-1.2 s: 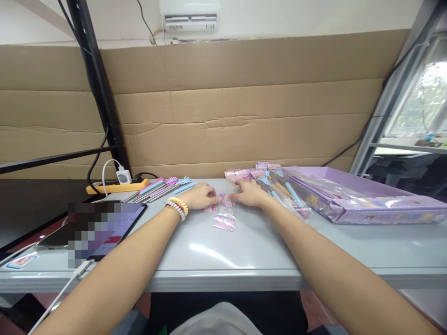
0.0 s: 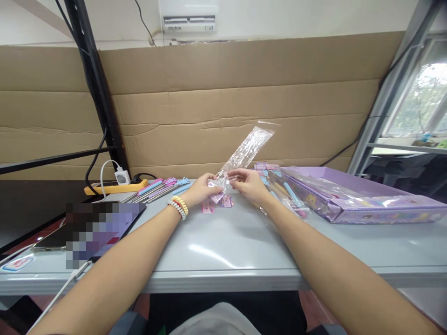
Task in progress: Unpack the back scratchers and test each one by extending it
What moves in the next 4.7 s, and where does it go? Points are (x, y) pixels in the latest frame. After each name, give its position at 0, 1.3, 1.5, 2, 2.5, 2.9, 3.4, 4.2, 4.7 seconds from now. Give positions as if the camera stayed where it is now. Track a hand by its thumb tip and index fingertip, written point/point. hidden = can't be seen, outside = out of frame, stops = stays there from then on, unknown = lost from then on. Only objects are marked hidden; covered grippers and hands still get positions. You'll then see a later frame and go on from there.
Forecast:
clear plastic sleeve: (241, 158) (259, 253) (249, 260) (240, 263) (192, 260) (180, 265) (188, 258) (192, 248) (192, 251)
left hand: (224, 187)/(218, 182) (222, 190)/(217, 180) (218, 184)/(214, 178) (217, 185)/(217, 179) (226, 202)/(226, 186) (223, 206)/(226, 192) (223, 204)/(225, 190) (209, 187)/(211, 182) (216, 192)/(215, 193)
right hand: (230, 184)/(226, 176) (220, 203)/(226, 204) (218, 201)/(227, 205) (222, 198)/(220, 192) (223, 189)/(228, 192) (221, 193)/(228, 198) (226, 193)/(227, 195) (226, 192)/(230, 196) (219, 184)/(223, 193)

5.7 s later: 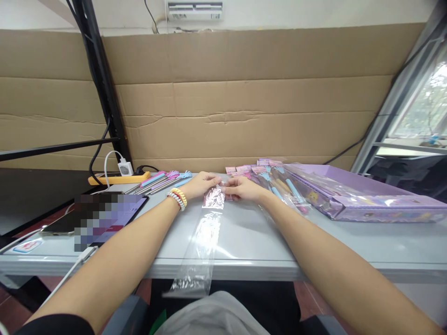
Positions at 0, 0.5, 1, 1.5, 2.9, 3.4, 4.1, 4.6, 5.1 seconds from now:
clear plastic sleeve: (203, 237) (228, 219) (225, 216) (227, 188) (255, 224) (248, 225) stops
left hand: (225, 178)/(219, 188) (218, 168)/(218, 180) (221, 178)/(217, 182) (222, 196)/(215, 192) (218, 168)/(220, 175) (215, 171)/(216, 179) (215, 169)/(216, 177) (218, 171)/(217, 168) (219, 177)/(218, 171)
right hand: (220, 192)/(227, 195) (222, 189)/(228, 192) (224, 189)/(229, 191) (232, 176)/(233, 178) (231, 183)/(233, 186) (225, 187)/(229, 186) (226, 183)/(230, 183) stops

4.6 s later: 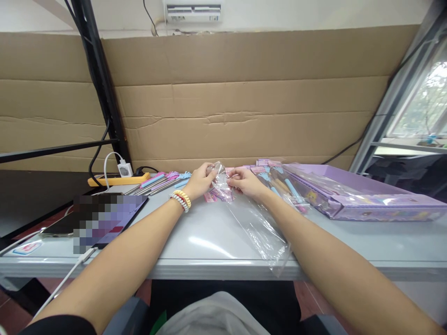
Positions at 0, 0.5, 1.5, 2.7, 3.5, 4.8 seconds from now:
clear plastic sleeve: (251, 221) (250, 223) (252, 220) (233, 214) (231, 207) (190, 168)
left hand: (218, 171)/(216, 168) (219, 177)/(218, 171) (221, 180)/(224, 179) (220, 177)/(222, 173) (212, 175)/(220, 168) (191, 168)/(190, 163)

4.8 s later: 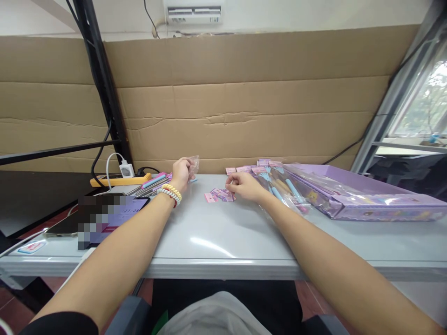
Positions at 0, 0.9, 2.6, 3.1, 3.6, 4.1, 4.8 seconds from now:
clear plastic sleeve: (191, 168) (221, 185) (330, 150) hidden hidden hidden hidden
left hand: (192, 168)/(191, 163) (215, 174)/(208, 163) (221, 189)/(221, 177) (221, 190)/(222, 185) (220, 193)/(216, 191) (223, 196)/(216, 196) (223, 196)/(216, 192)
right hand: (228, 188)/(228, 188) (223, 190)/(227, 192) (307, 154)/(321, 143) (269, 161)/(293, 137) (243, 183)/(236, 181) (238, 191)/(234, 190) (235, 193)/(232, 193)

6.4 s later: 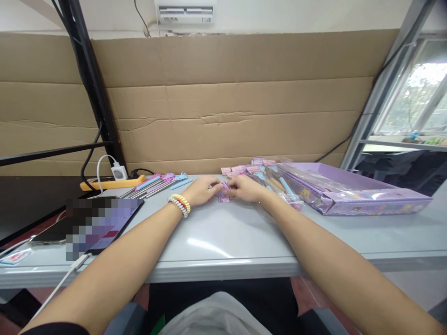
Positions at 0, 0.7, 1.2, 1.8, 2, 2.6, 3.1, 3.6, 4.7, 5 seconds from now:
blue-handled telescopic back scratcher: (175, 187) (175, 187) (175, 187) (175, 187) (175, 187) (186, 181) (188, 182) (206, 182) (211, 181) (214, 182)
left hand: (223, 184)/(221, 190) (192, 183)/(178, 180) (190, 185)/(178, 181) (183, 184)/(177, 181) (179, 184)/(177, 182) (179, 187)/(176, 182) (186, 183)/(184, 182) (205, 172)/(200, 187) (211, 177)/(209, 177) (212, 179)/(212, 178)
right hand: (226, 192)/(231, 197) (228, 193)/(224, 180) (228, 193)/(224, 179) (229, 195)/(224, 182) (228, 195)/(224, 183) (229, 195)/(224, 182) (228, 195)/(224, 184) stops

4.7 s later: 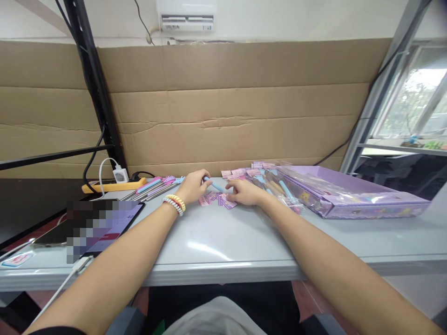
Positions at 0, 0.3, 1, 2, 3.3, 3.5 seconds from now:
left hand: (211, 180)/(210, 180) (212, 182)/(212, 181) (213, 190)/(212, 189) (217, 194)/(216, 195) (216, 187)/(220, 184) (208, 184)/(212, 179)
right hand: (227, 198)/(225, 190) (226, 195)/(223, 189) (226, 189)/(224, 191) (221, 191)/(219, 186) (223, 190)/(227, 195) (226, 192)/(228, 196)

